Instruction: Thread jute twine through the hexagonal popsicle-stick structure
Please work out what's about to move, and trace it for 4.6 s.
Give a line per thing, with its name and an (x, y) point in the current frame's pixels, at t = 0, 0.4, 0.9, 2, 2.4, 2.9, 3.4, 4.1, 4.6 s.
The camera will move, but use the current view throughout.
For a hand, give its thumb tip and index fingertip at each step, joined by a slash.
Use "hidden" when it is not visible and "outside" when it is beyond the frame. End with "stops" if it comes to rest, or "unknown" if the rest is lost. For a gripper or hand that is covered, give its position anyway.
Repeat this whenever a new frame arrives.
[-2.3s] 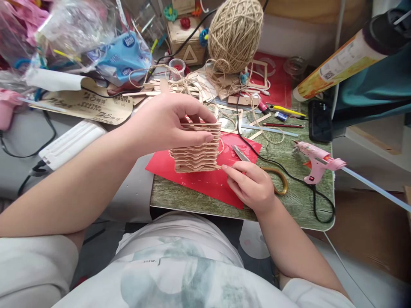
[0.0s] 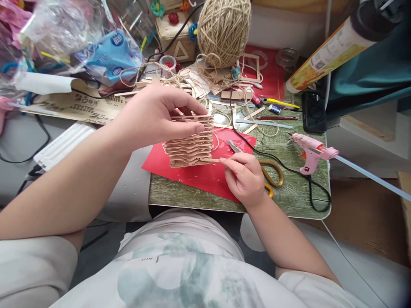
single popsicle stick: (213, 160) (219, 162) (218, 160) (224, 156) (241, 149) stops
length of jute twine: (217, 142) (217, 142) (217, 142) (217, 142) (217, 142) (205, 103) (204, 101) (206, 99) (201, 101)
right hand: (230, 166)/(220, 160) (232, 168)/(226, 162) (227, 168)/(217, 162) (240, 161)/(231, 156) (247, 120)/(238, 127) (199, 102)/(204, 110) (200, 98)/(205, 107) (201, 95)/(208, 101) (195, 102)/(203, 104)

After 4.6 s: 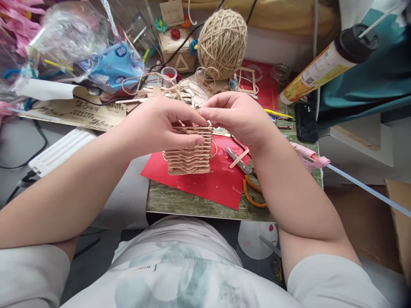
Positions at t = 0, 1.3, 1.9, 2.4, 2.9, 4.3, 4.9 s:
single popsicle stick: (240, 158) (240, 158) (240, 158) (240, 158) (240, 158) (217, 169) (214, 168)
length of jute twine: (201, 111) (207, 101) (207, 104) (207, 112) (208, 109) (216, 148) (216, 148)
right hand: (196, 114)/(204, 115) (197, 99)/(210, 112) (200, 110)/(206, 111) (200, 123)/(207, 114) (201, 116)/(210, 115) (236, 175)/(219, 172) (228, 176)/(215, 170)

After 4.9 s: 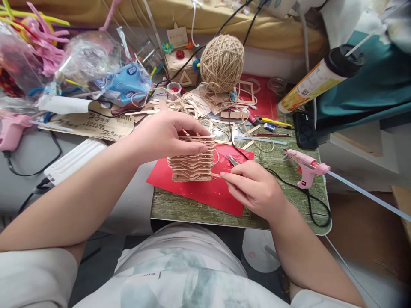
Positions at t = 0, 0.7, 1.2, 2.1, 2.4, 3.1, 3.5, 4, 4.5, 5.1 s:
single popsicle stick: (217, 175) (214, 173) (214, 174) (207, 183) (208, 183) (206, 183) (205, 182) (208, 188) hidden hidden
left hand: (203, 148)/(207, 137) (202, 147)/(206, 137) (203, 147)/(207, 137) (197, 183)/(206, 175) (191, 196)/(197, 188) (191, 198)/(201, 182) (190, 194)/(196, 184) (189, 194)/(190, 193) (144, 92)/(151, 105) (186, 142)/(188, 131)
right hand: (231, 183)/(218, 177) (224, 177)/(215, 171) (224, 177)/(217, 171) (216, 186)/(206, 185) (216, 184)/(206, 183) (216, 183)/(206, 183) (215, 184)/(206, 182) (217, 188)/(211, 187) (201, 189)/(191, 182) (202, 187)/(196, 184)

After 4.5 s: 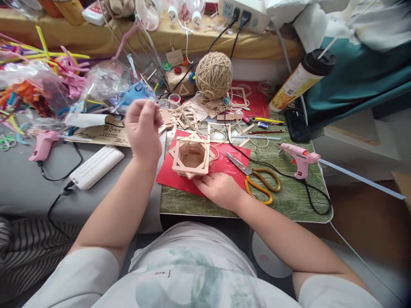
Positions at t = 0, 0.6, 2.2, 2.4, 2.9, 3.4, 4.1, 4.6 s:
length of jute twine: (216, 152) (216, 152) (216, 152) (216, 152) (216, 152) (219, 159) stops
left hand: (152, 104)/(157, 113) (187, 141)/(188, 132) (189, 140)/(192, 134) (178, 124)/(175, 136) (185, 135)/(180, 142) (187, 140)/(188, 144) (174, 123)/(172, 121) (183, 128)/(183, 118)

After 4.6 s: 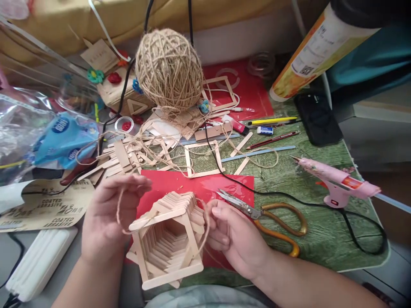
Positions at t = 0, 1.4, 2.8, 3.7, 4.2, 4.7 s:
popsicle-stick tower structure: (168, 241) (169, 258) (184, 267) (175, 240) (174, 237) (174, 237)
length of jute twine: (207, 221) (210, 210) (211, 215) (214, 208) outside outside
left hand: (121, 220)/(127, 182) (150, 276)/(147, 271) outside (137, 222)/(135, 204) (122, 247)/(61, 197) (143, 249)/(105, 184)
right hand: (210, 210)/(211, 216) (204, 214)/(210, 206) (207, 214)/(208, 204) (218, 210)/(219, 205) unknown

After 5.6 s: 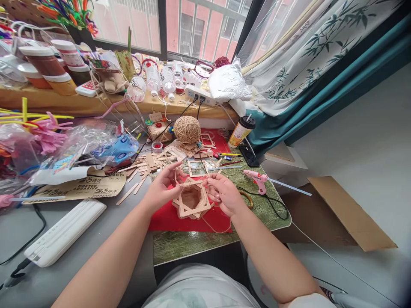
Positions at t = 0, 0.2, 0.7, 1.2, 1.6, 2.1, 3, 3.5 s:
popsicle-stick tower structure: (193, 198) (192, 198) (192, 198) (192, 198) (192, 198) (195, 196) (174, 176) (176, 180)
length of jute twine: (208, 176) (209, 178) (211, 188) (209, 193) (213, 228) (226, 230) (227, 250) (206, 200)
left hand: (184, 185)/(182, 163) (184, 184)/(183, 165) (172, 171)/(169, 163) (167, 168)/(153, 155) (171, 182)/(170, 180) (198, 214)/(204, 207) (175, 185)/(178, 176) (184, 194)/(184, 188)
right hand: (207, 179)/(210, 181) (210, 181)/(212, 182) (213, 190)/(213, 190) (215, 190)/(213, 195) (217, 217)/(218, 215) (248, 236)/(251, 242) (275, 294)/outside (244, 196)/(244, 210)

